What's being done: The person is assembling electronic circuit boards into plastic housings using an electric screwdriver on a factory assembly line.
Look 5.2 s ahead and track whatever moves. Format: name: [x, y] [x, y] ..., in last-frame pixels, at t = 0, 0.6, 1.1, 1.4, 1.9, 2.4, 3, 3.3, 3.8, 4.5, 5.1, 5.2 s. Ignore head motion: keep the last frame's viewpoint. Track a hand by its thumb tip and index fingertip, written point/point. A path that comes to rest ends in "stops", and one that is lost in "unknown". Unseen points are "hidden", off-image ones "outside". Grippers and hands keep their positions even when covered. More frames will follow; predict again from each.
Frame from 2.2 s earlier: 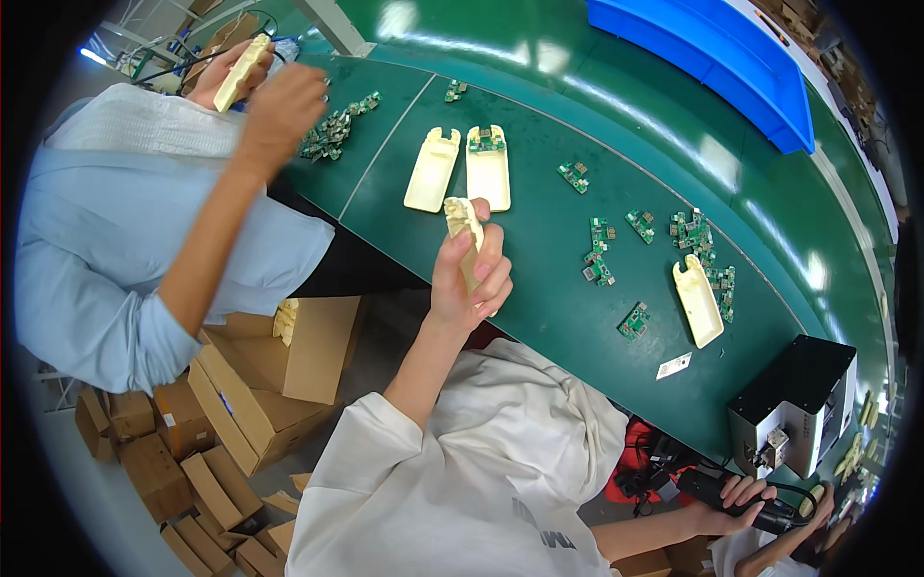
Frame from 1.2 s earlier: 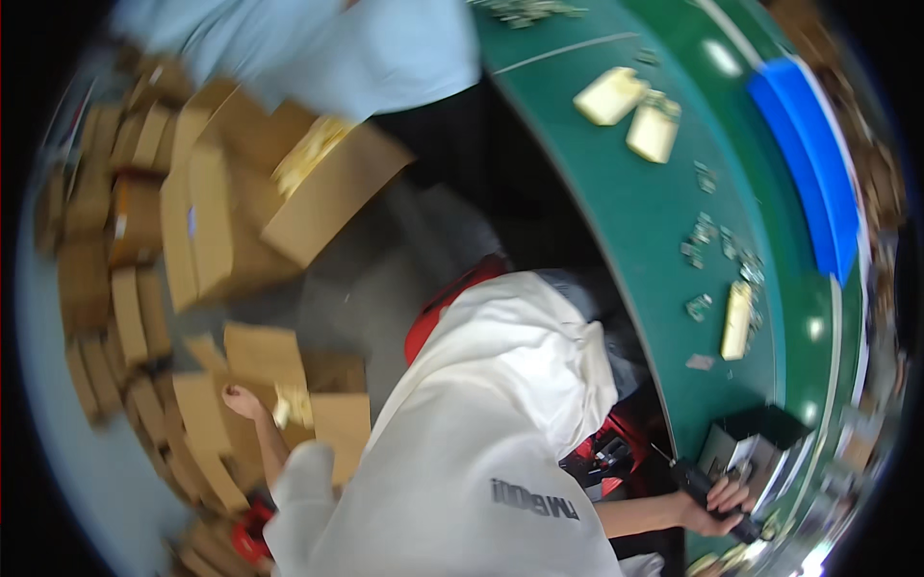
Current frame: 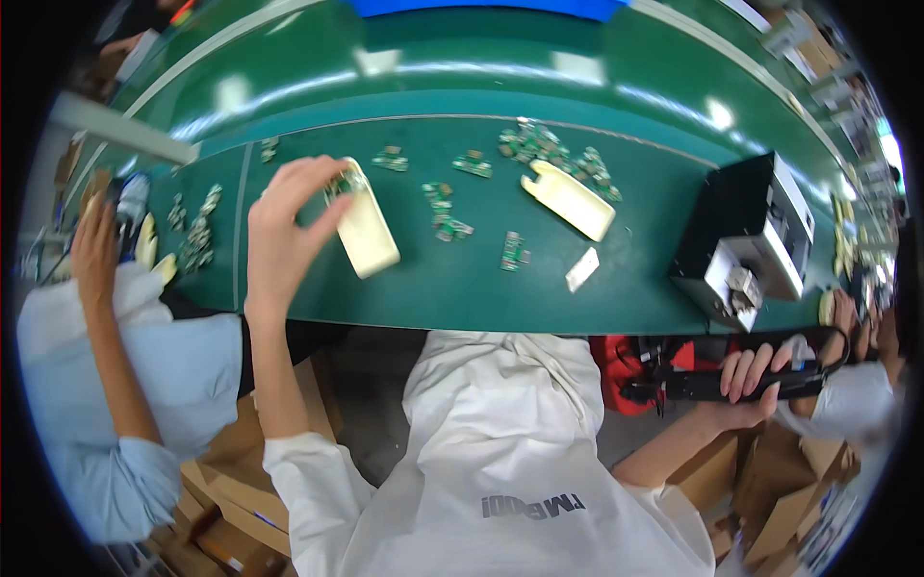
black electric screwdriver: [736, 384] [753, 292] [688, 278] [679, 271] [672, 260] [675, 258] [715, 370] [715, 358] [708, 356] [733, 369] [839, 338] [833, 330]
cream housing with circuit board: [362, 219] [552, 296] [560, 296] [561, 296] [563, 297] [555, 294] [524, 54] [541, 56] stops
cream housing with circuit board: hidden hidden hidden hidden hidden [281, 197] [281, 197] [281, 197] [281, 197] [300, 238] [553, 300] [556, 300]
left hand: [351, 206]/[350, 172] [550, 279]/[559, 248] [552, 278]/[561, 251] unknown
right hand: [776, 385]/[776, 366] [775, 321]/[784, 243] [632, 282]/[675, 221] [618, 268]/[662, 214] [602, 251]/[646, 211] [586, 261]/[639, 225] [723, 381]/[732, 354] [725, 361]/[731, 340] [722, 368]/[727, 341] [745, 385]/[748, 360] [853, 332]/[863, 312] [845, 312]/[855, 298]

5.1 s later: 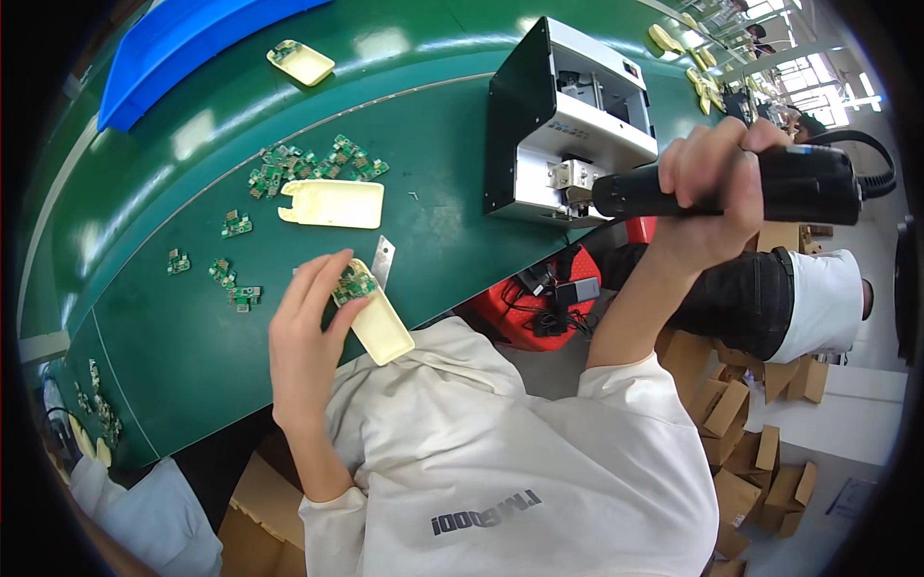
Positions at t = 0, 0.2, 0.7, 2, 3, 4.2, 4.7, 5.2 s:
black electric screwdriver: [733, 185] [720, 179] [716, 178] [737, 174] [701, 217] [436, 194] [437, 184] [430, 182]
right hand: [751, 168]/[754, 137] [726, 148]/[735, 125] [722, 148]/[735, 127] [756, 137]/[757, 121] [714, 197]/[715, 169] [312, 264]/[363, 182] [319, 249]/[369, 172] [314, 246]/[366, 167]

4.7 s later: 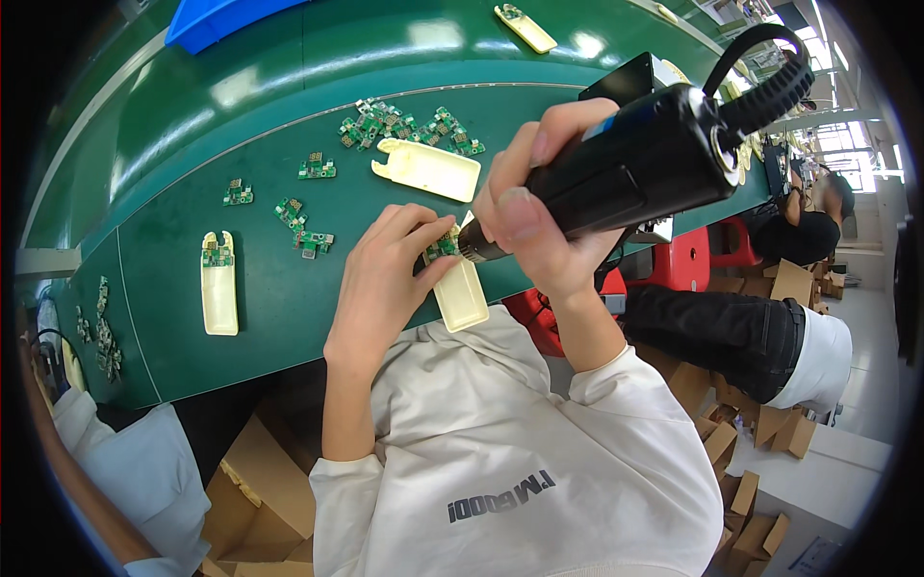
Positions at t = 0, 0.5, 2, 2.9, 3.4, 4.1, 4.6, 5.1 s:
black electric screwdriver: [614, 173] [608, 170] [570, 211] [590, 333] [613, 334] [618, 311] [760, 351] [787, 238]
cream housing with circuit board: [456, 280] [456, 279] [433, 304] [439, 137] [470, 16] stops
cream housing with circuit board: [218, 283] [218, 283] [218, 283] [218, 283] [218, 283] [218, 283] [314, 276] [581, 266]
left hand: [448, 261]/[446, 223] [449, 260]/[447, 222] [414, 247]/[403, 204] [416, 108]/[434, 64] outside [211, 276]/[199, 238] [253, 275]/[246, 234] [509, 256]/[515, 226]
right hand: [486, 198]/[546, 144] [482, 194]/[543, 139] [508, 259]/[552, 187] [562, 355]/[573, 344] [571, 343]/[592, 323] [595, 319]/[605, 293] [767, 374]/[775, 338] [786, 211]/[798, 200]

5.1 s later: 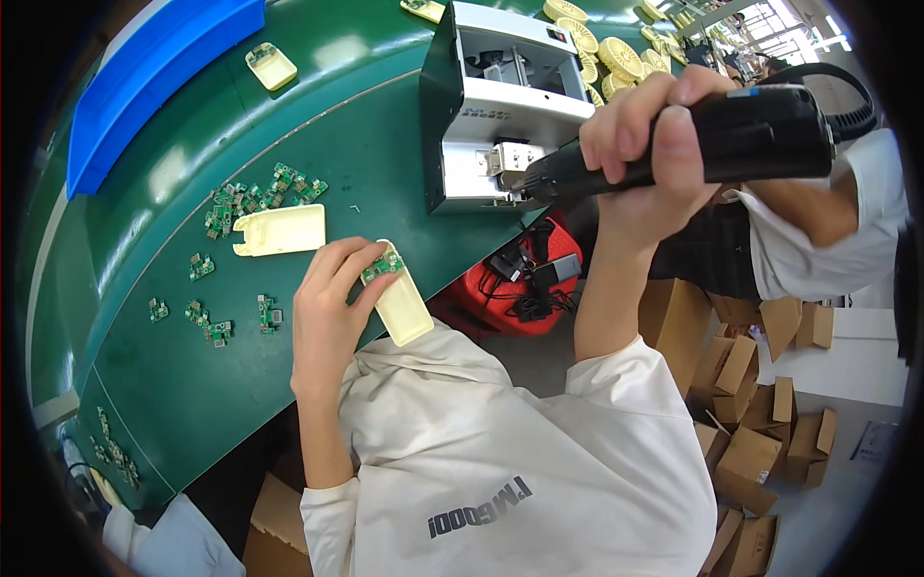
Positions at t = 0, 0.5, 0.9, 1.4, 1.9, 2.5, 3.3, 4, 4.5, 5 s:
black electric screwdriver: [686, 147] [663, 132] [594, 176] [466, 182] [473, 198] [472, 190] [567, 318] [515, 267] [434, 257] [333, 270]
cream housing with circuit board: [396, 293] [400, 290] [397, 290] [391, 295] [390, 294] [390, 294] [151, 162] [134, 188] stops
cream plastic housing: [280, 231] [280, 231] [280, 231] [280, 231] [280, 231] [280, 231] [280, 231] [290, 235] [228, 373] [220, 389]
small green circuit board: [159, 309] [159, 309] [159, 309] [159, 309] [159, 309] [159, 309] [159, 309] [159, 309] [159, 309] [182, 334]
left hand: [389, 279]/[380, 248] [389, 274]/[382, 243] [394, 272]/[385, 245] [394, 272]/[384, 244] [395, 272]/[385, 242] [394, 273]/[385, 243] [149, 149]/[139, 135] [278, 262]/[284, 236] [206, 379]/[201, 354] [191, 349]/[168, 331]
right hand: [665, 108]/[687, 86] [634, 99]/[652, 82] [581, 180]/[584, 112] [351, 251]/[410, 161] [358, 240]/[413, 176] [356, 231]/[404, 182] [538, 352]/[548, 305] [458, 298]/[487, 264] [391, 310]/[400, 252] [315, 339]/[313, 290]

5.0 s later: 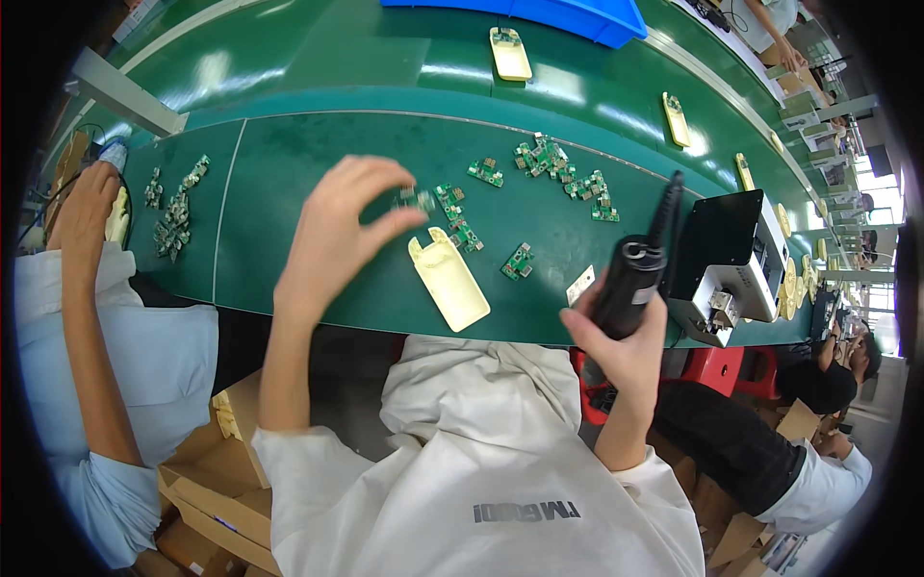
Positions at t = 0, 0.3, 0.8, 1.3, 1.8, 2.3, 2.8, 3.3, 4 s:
black electric screwdriver: [625, 288] [529, 299] [508, 298] [503, 297] [501, 299] [501, 301] stops
small green circuit board: [413, 202] [436, 258] [432, 256] [430, 257] [428, 262] [427, 262] [425, 269] stops
left hand: [407, 221]/[402, 187] [437, 272]/[425, 244] [439, 268]/[425, 241] [433, 273]/[418, 242] [429, 278]/[416, 251] [432, 278]/[414, 253] [430, 281]/[415, 257] [430, 281]/[414, 254] [437, 285]/[420, 258]
right hand: [562, 317]/[592, 285] [493, 331]/[511, 290] [476, 323]/[500, 291] [475, 321]/[501, 294] [474, 321]/[501, 294] [473, 321]/[500, 295] [475, 325]/[502, 302] stops

